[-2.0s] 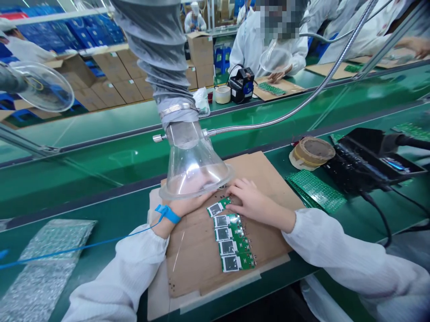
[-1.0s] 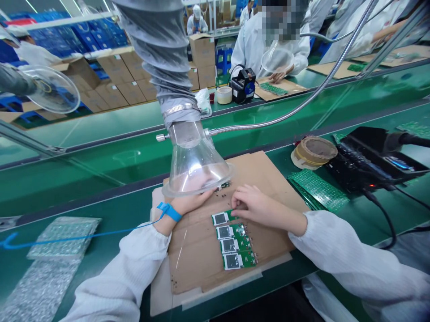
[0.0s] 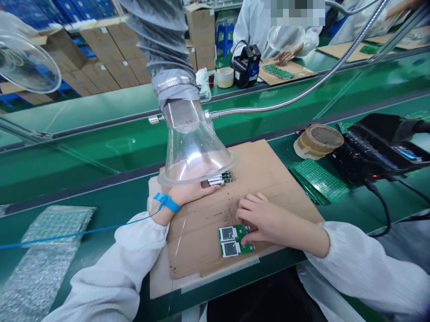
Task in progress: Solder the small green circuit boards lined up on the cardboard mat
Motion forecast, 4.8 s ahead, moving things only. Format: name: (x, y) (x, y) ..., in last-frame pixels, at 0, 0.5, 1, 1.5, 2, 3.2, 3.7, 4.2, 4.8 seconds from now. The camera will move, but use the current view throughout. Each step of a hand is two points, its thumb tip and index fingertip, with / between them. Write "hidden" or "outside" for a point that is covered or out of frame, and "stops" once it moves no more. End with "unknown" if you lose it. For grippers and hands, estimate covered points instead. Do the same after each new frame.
small green display board: (233, 233) (219, 174) (219, 176) hidden hidden hidden hidden hidden hidden
small green display board: (236, 248) (238, 249) (219, 174) (104, 155) (28, 165) stops
green circuit board panel: hidden hidden hidden hidden hidden (46, 254) (40, 255) (17, 276) (240, 193)
thin solder wire: (180, 236) (179, 245) (178, 246) (98, 248) (101, 268) hidden outside outside (244, 212)
left hand: (219, 185)/(216, 168) (221, 188)/(218, 167) (222, 191)/(220, 166) (118, 165)/(98, 152) (67, 183)/(61, 180) unknown
right hand: (238, 239)/(244, 223) (236, 240)/(243, 221) (226, 190)/(237, 189) (233, 185)/(239, 187) (235, 186)/(238, 184) (237, 184)/(238, 184) (237, 185)/(238, 185) (238, 191)/(237, 186) (254, 165)/(238, 169)

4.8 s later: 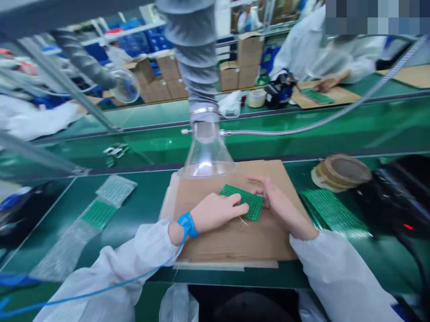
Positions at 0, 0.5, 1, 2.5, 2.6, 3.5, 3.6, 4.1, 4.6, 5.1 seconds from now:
green circuit board panel: (242, 202) (286, 198) (280, 206) (278, 211) stops
black soldering iron: hidden outside outside outside outside (365, 213) (350, 213) (324, 222) (321, 219) (327, 227)
thin solder wire: (242, 221) (224, 209) (259, 207) hidden (298, 242) (257, 187) (259, 187) (265, 189) (267, 188) (271, 191)
left hand: (235, 208)/(238, 207) (223, 205)/(225, 207) (252, 203)/(248, 212) unknown
right hand: (257, 180)/(246, 181) (300, 203)/(299, 196) (292, 208)/(289, 206) (349, 279)/(342, 282) (322, 249)/(328, 266) unknown

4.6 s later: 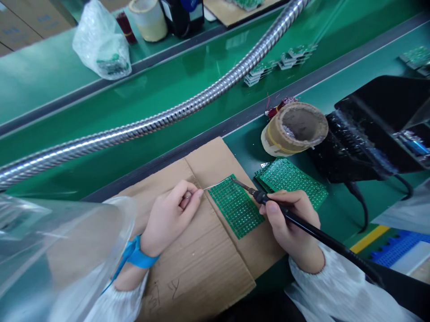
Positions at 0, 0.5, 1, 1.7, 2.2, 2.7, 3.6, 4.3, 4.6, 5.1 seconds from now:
black soldering iron: (284, 211) (292, 222) (295, 223) (293, 226) (299, 231) (298, 232) (310, 238) (309, 242) (307, 241) (308, 246)
thin solder wire: (214, 186) (219, 189) (221, 190) (223, 192) (226, 195) (229, 198) (233, 202) (234, 204) (235, 205) (238, 211)
left hand: (198, 192)/(195, 199) (202, 196)/(200, 201) (204, 197)/(201, 201) (209, 197)/(205, 201) (211, 199)/(208, 205) (216, 201)/(212, 206) (216, 204)/(217, 206) (222, 208)/(221, 213) (224, 209)/(223, 214) (226, 215)/(226, 219)
right hand: (264, 203)/(270, 200) (273, 213)/(279, 211) (272, 212)/(279, 211) (272, 213)/(278, 213) (279, 219)/(285, 218) (279, 220)/(284, 221) (290, 227)/(295, 224) (288, 228)/(292, 227) (289, 229)/(293, 228) (289, 234)/(293, 233)

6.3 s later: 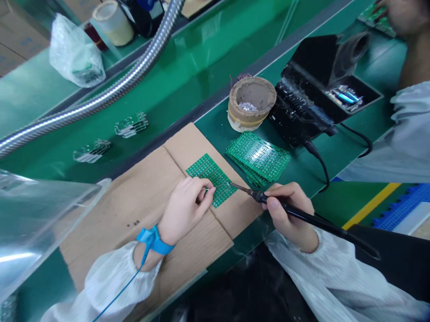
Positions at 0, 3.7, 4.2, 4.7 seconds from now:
black soldering iron: (280, 206) hidden outside hidden
batch of small green display boards: (132, 125) (68, 175) (96, 200) (145, 245)
left hand: (211, 189)/(211, 194) (52, 189)/(48, 172) unknown

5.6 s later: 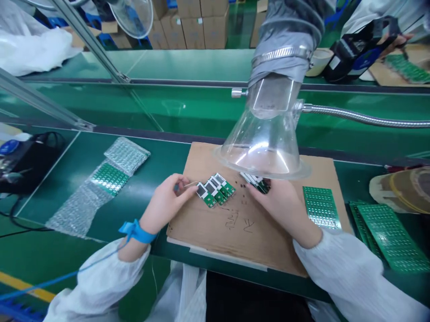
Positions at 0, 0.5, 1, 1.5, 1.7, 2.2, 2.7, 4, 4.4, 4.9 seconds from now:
batch of small green display boards: (215, 191) (227, 199) (219, 200) (216, 199) (217, 198) (208, 194) (213, 196) (214, 196) (224, 200) (224, 200)
batch of small green display boards: (255, 182) (257, 193) (263, 201) (262, 205) (261, 205) (253, 203) (247, 202) (255, 203) (266, 211) (266, 211)
left hand: (197, 186)/(189, 184) (232, 198)/(228, 187) (221, 200)/(219, 183) (210, 197)/(212, 184) (208, 193)/(210, 179) (191, 184)/(190, 171) (204, 193)/(203, 180) (202, 187)/(199, 189) (257, 224)/(255, 226) (220, 196)/(213, 197)
right hand: (247, 183)/(253, 176) (248, 194)/(260, 192) (265, 197)/(277, 198) (273, 199)/(280, 200) (273, 202)/(278, 201) (247, 206)/(250, 190) (243, 203)/(242, 188) (258, 210)/(259, 189) (270, 234)/(263, 222) unknown

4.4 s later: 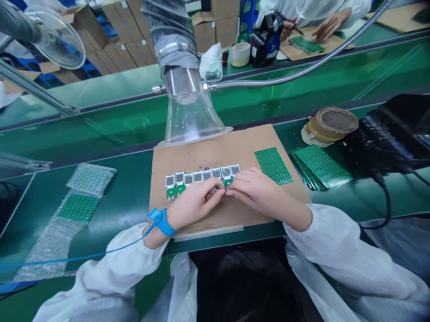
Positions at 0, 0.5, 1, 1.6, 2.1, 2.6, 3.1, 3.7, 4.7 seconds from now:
black soldering iron: hidden outside (398, 193) (283, 209) (281, 211) (272, 211) (269, 208) (266, 208) (248, 210)
thin solder wire: hidden hidden hidden (184, 179) (188, 183) (189, 183) (181, 184) (182, 185) (178, 187)
left hand: (221, 191)/(221, 194) (184, 179)/(181, 184) (183, 178)/(180, 183) (183, 179)/(182, 184) (186, 182)/(185, 186) (187, 182)/(184, 186) (180, 183)/(179, 187) (181, 184)/(178, 189) (175, 186)/(172, 192)

